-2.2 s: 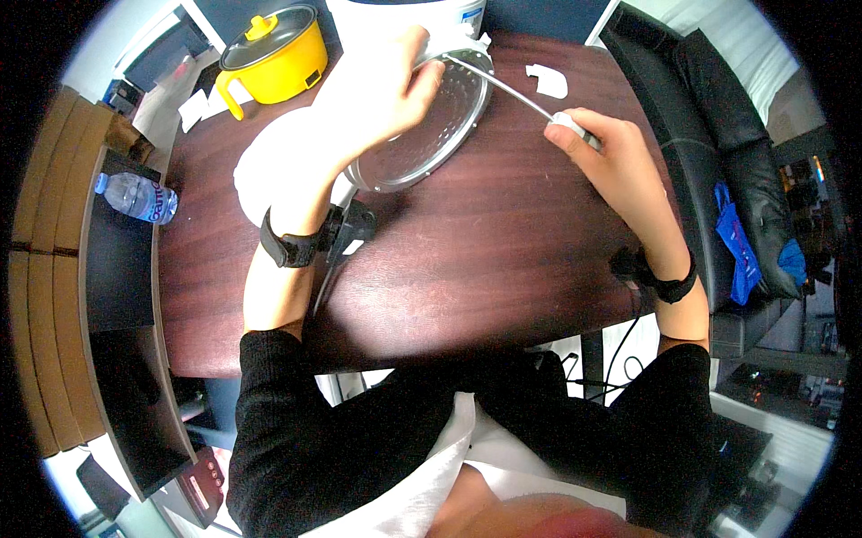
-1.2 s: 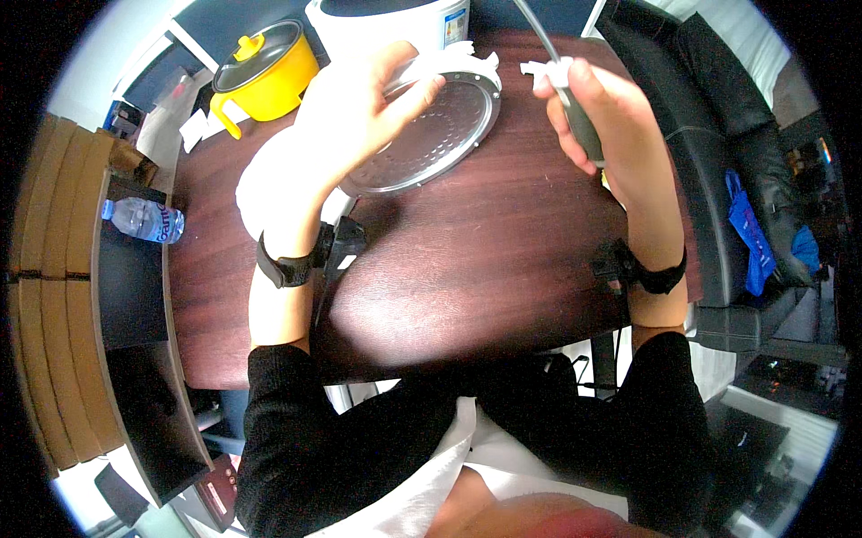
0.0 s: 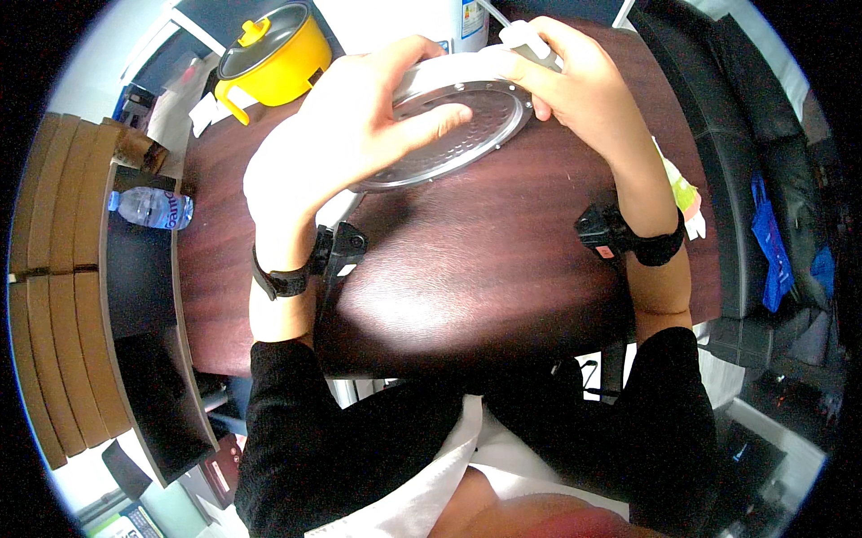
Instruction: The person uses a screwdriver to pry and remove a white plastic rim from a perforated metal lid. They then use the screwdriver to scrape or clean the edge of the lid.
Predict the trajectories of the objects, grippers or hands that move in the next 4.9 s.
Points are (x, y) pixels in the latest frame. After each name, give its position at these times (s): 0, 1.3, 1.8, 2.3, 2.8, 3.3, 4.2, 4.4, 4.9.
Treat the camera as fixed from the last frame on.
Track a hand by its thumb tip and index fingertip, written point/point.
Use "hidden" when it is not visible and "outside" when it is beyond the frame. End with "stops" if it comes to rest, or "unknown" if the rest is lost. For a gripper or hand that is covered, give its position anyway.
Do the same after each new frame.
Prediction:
perforated metal lid with white rim: (438, 125) (410, 120) (421, 120) (434, 108) (440, 107) (457, 102) (455, 108) (454, 110) (447, 117)
screwdriver with gray and white handle: (509, 35) (539, 29) (494, 46) (520, 45) (530, 45) (555, 51) (541, 46) (535, 45) (511, 48)
left hand: (448, 107)/(428, 69) (389, 78)/(390, 44) (417, 88)/(411, 43) (395, 91)/(377, 53) (410, 87)/(402, 61) (386, 114)/(396, 75) (406, 100)/(408, 51) (435, 92)/(429, 38) (470, 92)/(444, 55)
right hand: (495, 53)/(499, 51) (531, 55)/(541, 41) (486, 78)/(489, 48) (515, 75)/(514, 54) (523, 74)/(524, 56) (546, 83)/(551, 79) (535, 77)/(543, 62) (528, 74)/(533, 57) (507, 85)/(512, 54)

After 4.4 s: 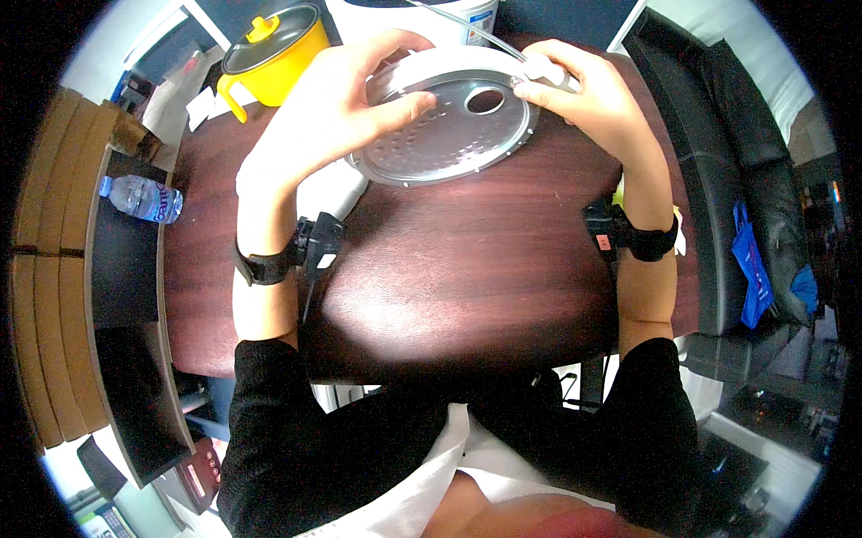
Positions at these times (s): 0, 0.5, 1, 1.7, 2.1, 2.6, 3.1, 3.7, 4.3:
perforated metal lid with white rim: (443, 120) (436, 126) (419, 122) (418, 121) (417, 121) (416, 123) (416, 124) (424, 123) (426, 123)
screwdriver with gray and white handle: (525, 61) (502, 62) (598, 124) (585, 123) (582, 121) (580, 140) (525, 170) (548, 163) (572, 153)
left hand: (426, 101)/(424, 49) (459, 101)/(438, 65) (436, 77)/(409, 50) (428, 73)/(405, 52) (428, 73)/(403, 50) (436, 71)/(410, 53) (435, 69)/(407, 49) (441, 71)/(413, 48) (444, 70)/(419, 49)
right hand: (517, 88)/(523, 72) (496, 97)/(503, 68) (607, 153)/(610, 130) (594, 149)/(603, 125) (595, 148)/(601, 128) (578, 162)/(594, 162) (542, 172)/(512, 201) (546, 178)/(548, 192) (574, 175)/(589, 161)

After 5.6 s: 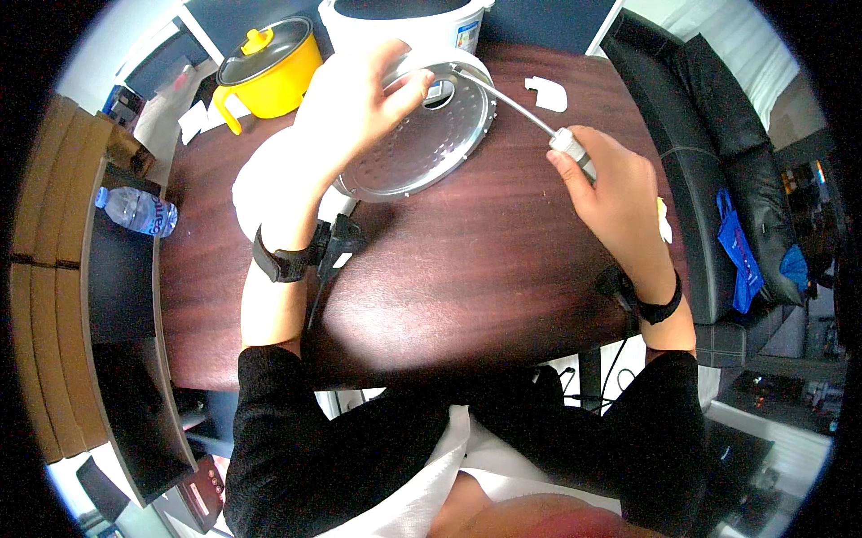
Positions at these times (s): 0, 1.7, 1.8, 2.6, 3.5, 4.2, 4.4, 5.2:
perforated metal lid with white rim: (415, 129) (419, 128) (419, 127) (426, 129) (427, 122) (432, 123) (433, 124) (424, 122)
screwdriver with gray and white handle: (554, 134) (569, 145) (571, 145) (547, 168) (546, 160) (555, 155) (556, 157) (533, 166)
left hand: (434, 78)/(404, 50) (453, 78)/(421, 55) (454, 79)/(422, 56) (455, 76)/(425, 55) (449, 80)/(420, 63) (444, 80)/(414, 63) (446, 81)/(415, 63) (440, 78)/(408, 63)
right hand: (552, 155)/(568, 142) (566, 167)/(583, 154) (570, 166)/(589, 150) (539, 185)/(537, 196) (547, 178)/(557, 186) (554, 175)/(571, 175) (556, 175)/(572, 177) (550, 161)/(521, 202)

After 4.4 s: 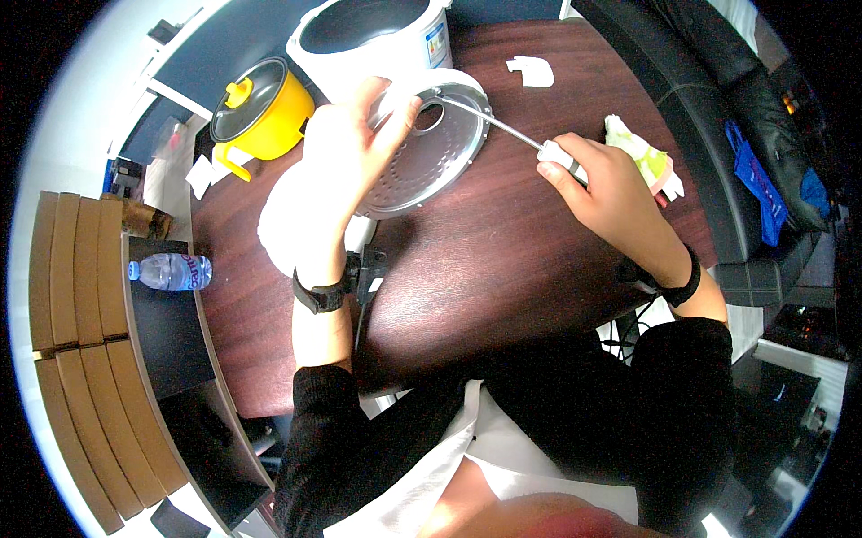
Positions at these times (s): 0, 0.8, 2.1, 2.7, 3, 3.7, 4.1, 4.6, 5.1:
screwdriver with gray and white handle: (540, 147) (519, 163) (550, 108) (507, 165) (525, 143) (509, 158) (526, 143) (515, 148) (531, 131)
left hand: (420, 103)/(388, 90) (414, 100)/(381, 91) (415, 105)/(382, 109) (417, 104)/(381, 96) (413, 101)/(378, 90) stops
right hand: (543, 165)/(560, 161) (534, 154)/(516, 199) (555, 128)/(570, 105) (518, 164)/(504, 199) (527, 162)/(539, 162) (518, 157)/(512, 192) (527, 159)/(538, 164) (521, 151)/(520, 183) (533, 146)/(557, 149)

